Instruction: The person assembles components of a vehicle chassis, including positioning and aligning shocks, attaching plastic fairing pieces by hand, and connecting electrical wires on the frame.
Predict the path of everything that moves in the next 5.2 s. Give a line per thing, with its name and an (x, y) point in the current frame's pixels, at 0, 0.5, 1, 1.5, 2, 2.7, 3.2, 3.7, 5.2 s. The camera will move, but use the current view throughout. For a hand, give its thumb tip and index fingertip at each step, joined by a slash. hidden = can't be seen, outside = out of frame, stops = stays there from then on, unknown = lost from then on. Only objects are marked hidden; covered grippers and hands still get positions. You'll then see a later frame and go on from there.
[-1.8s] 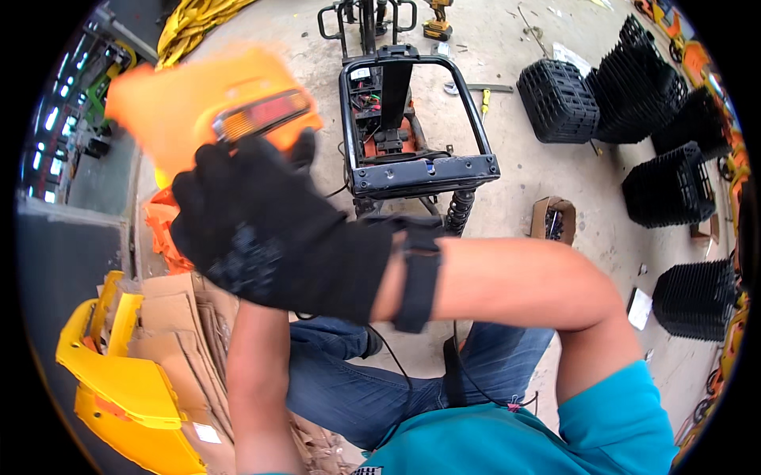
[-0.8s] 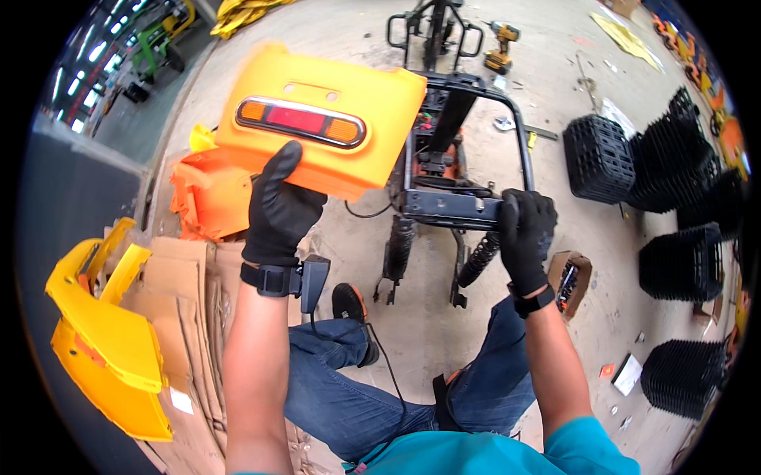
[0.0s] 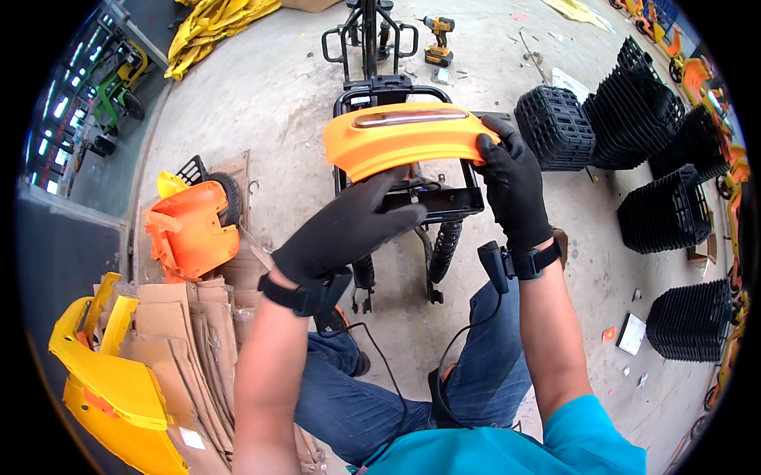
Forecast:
orange fairing panel with tail light: (410, 134) (402, 143) (436, 141) stops
black coil shock absorber: (363, 271) (363, 271) (363, 271) (363, 271) (363, 257) (364, 259) (359, 260) (353, 253) (363, 258)
black coil shock absorber: (446, 247) (446, 247) (446, 247) (446, 247) (445, 244) (445, 238) (444, 233) (427, 239) (411, 229)
left hand: (420, 211)/(417, 181) (347, 187)/(331, 162) (316, 187)/(315, 180) (340, 238)/(332, 217) (364, 227)/(353, 228) (364, 226)/(349, 225) (361, 224)/(352, 211) (326, 212)/(332, 212) (337, 226)/(338, 226)
right hand: (482, 139)/(485, 123) (463, 171)/(469, 142) (501, 197)/(496, 195) (447, 249)/(447, 231) (436, 251)/(440, 240) (431, 247)/(434, 241) (434, 257)/(432, 249) (455, 253)/(453, 239) (421, 247)/(428, 240)

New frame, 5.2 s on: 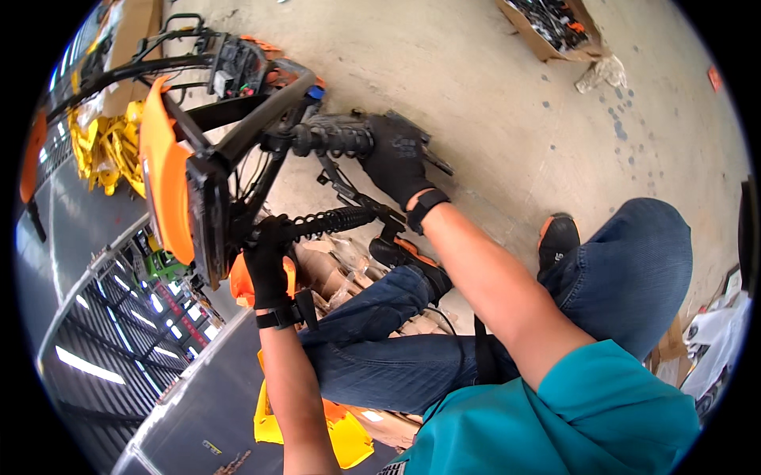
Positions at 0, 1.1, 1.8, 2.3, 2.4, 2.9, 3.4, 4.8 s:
black coil shock absorber: (339, 139) (332, 145) (328, 148) (325, 146) (325, 146) (336, 152) (373, 121) (393, 97)
left hand: (273, 227)/(280, 219) (282, 243)/(270, 223) (274, 242)/(265, 224) (274, 241)/(268, 222) (275, 243)/(268, 223) (273, 235)/(277, 227) (287, 215)/(281, 210) (287, 207)/(286, 207)
right hand: (365, 145)/(366, 128) (391, 128)/(378, 136) (384, 128)/(369, 135) (386, 127)/(364, 135) (387, 127)/(365, 136) (393, 130)/(371, 140) (430, 158)/(428, 135) (422, 156)/(425, 139)

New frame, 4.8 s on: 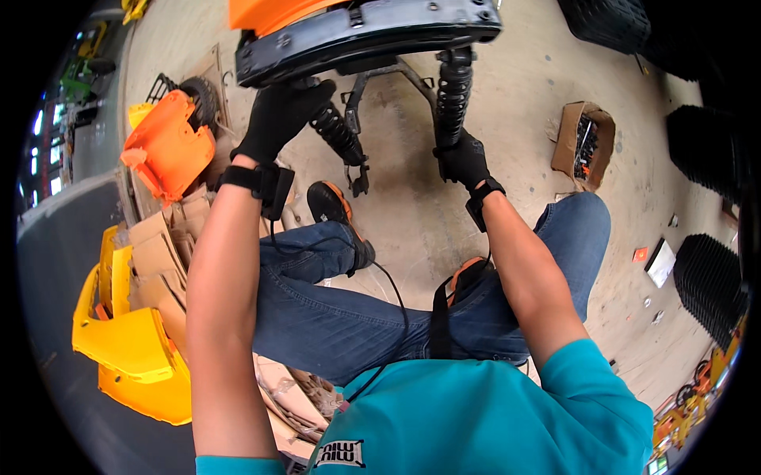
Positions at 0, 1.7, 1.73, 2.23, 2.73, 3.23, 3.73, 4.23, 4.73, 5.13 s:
black coil shock absorber: (332, 128) (334, 137) (334, 136) (331, 140) (332, 140) (345, 120) (342, 121) (342, 121) (342, 121) (343, 137)
black coil shock absorber: (452, 97) (478, 93) (478, 93) (474, 96) (468, 99) (464, 109) (477, 99) (458, 110) (453, 111) (460, 111)
left hand: (329, 90)/(317, 89) (352, 82)/(340, 76) (353, 82)/(340, 77) (346, 83)/(339, 70) (356, 85)/(343, 75) (358, 93)/(357, 58) (373, 184)/(372, 189) (376, 199)/(364, 197) (348, 191)/(333, 188) (368, 105)/(342, 74)
right hand: (435, 151)/(443, 142) (452, 143)/(450, 137) (452, 143)/(449, 138) (458, 139)/(454, 131) (466, 115)/(461, 93) (480, 68)/(471, 50) (493, 46)/(480, 36) (461, 50)/(459, 47) (447, 55)/(449, 53) (469, 57)/(459, 47)

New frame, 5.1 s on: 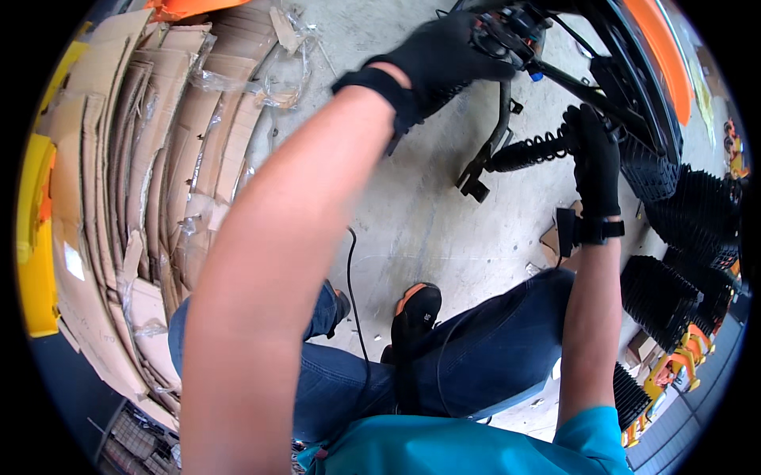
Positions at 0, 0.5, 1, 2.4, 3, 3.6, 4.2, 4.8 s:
black coil shock absorber: (454, 83) (441, 84) (447, 71) (447, 71) (447, 71) (447, 71) (436, 79) (449, 88)
black coil shock absorber: (537, 148) (545, 158) (551, 167) (548, 164) (548, 167) (539, 159) hidden hidden
left hand: (512, 82)/(492, 37) (516, 46)/(509, 43) (430, 64)/(431, 52) (399, 133)/(400, 136) (400, 154)/(394, 156) (389, 119)/(380, 120) (541, 55)/(522, 37) (549, 67)/(537, 54)
right hand: (587, 121)/(578, 107) (617, 137)/(603, 127) (617, 144)/(605, 142) (610, 140)/(600, 140) (603, 144)/(598, 139) (596, 135)/(593, 136) (595, 147)/(591, 146) (600, 145)/(594, 150)

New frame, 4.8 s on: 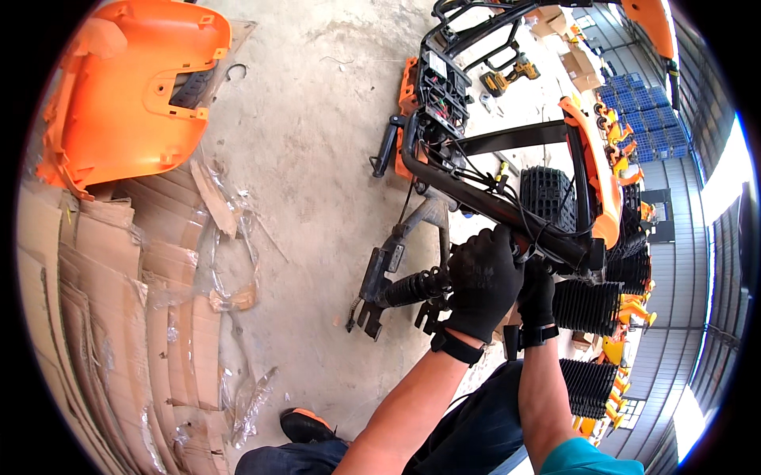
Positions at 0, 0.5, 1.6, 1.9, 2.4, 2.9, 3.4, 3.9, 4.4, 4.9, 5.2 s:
black coil shock absorber: (430, 283) (428, 283) (397, 254) (389, 243) (386, 263) (451, 276) (410, 266) (392, 272) (393, 269) (414, 278) (433, 285)
black coil shock absorber: hidden hidden (486, 285) (479, 289) (467, 271) (467, 271) (467, 271) (463, 267) (477, 266) (509, 287) (509, 287)
left hand: (511, 250)/(502, 241) (512, 246)/(504, 234) (456, 205)/(456, 190) (423, 198)/(429, 167) (447, 187)/(422, 218) (454, 287)/(434, 294) (434, 243)/(420, 222) (425, 205)/(411, 194) (421, 213)/(414, 194) (432, 224)/(421, 212) (434, 237)/(425, 219)
right hand: (528, 261)/(523, 265) (534, 257)/(529, 262) (524, 256)/(516, 257) (507, 257)/(496, 242) (471, 228)/(468, 234) (482, 256)/(485, 255) (493, 262)/(484, 265) (452, 293)/(453, 282) (461, 296)/(453, 280) (541, 226)/(527, 214) (521, 211)/(506, 204)

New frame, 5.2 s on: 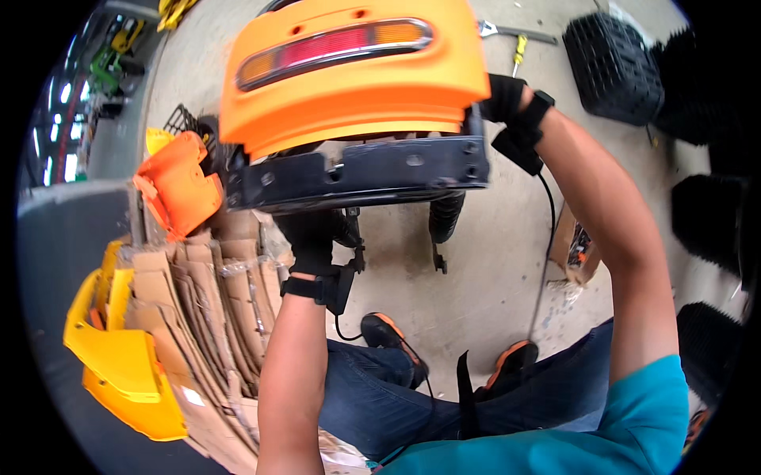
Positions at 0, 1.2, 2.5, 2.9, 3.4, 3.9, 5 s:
orange fairing panel with tail light: (351, 69) (351, 69) (358, 62) (376, 38) (379, 27) outside (220, 48)
black coil shock absorber: (346, 226) (316, 229) hidden hidden hidden hidden (297, 215)
left hand: (323, 187)/(312, 176) (339, 166)/(333, 170) (257, 105)/(270, 106) (217, 95)/(240, 69) (221, 85)/(247, 66) (207, 127)/(219, 91) (234, 148)/(229, 133)
right hand: (428, 106)/(420, 105) (480, 61)/(469, 55) (533, 70)/(524, 66) (502, 49)/(487, 27) (521, 42)/(506, 31) (423, 57)/(413, 56) (265, 40)/(218, 22)

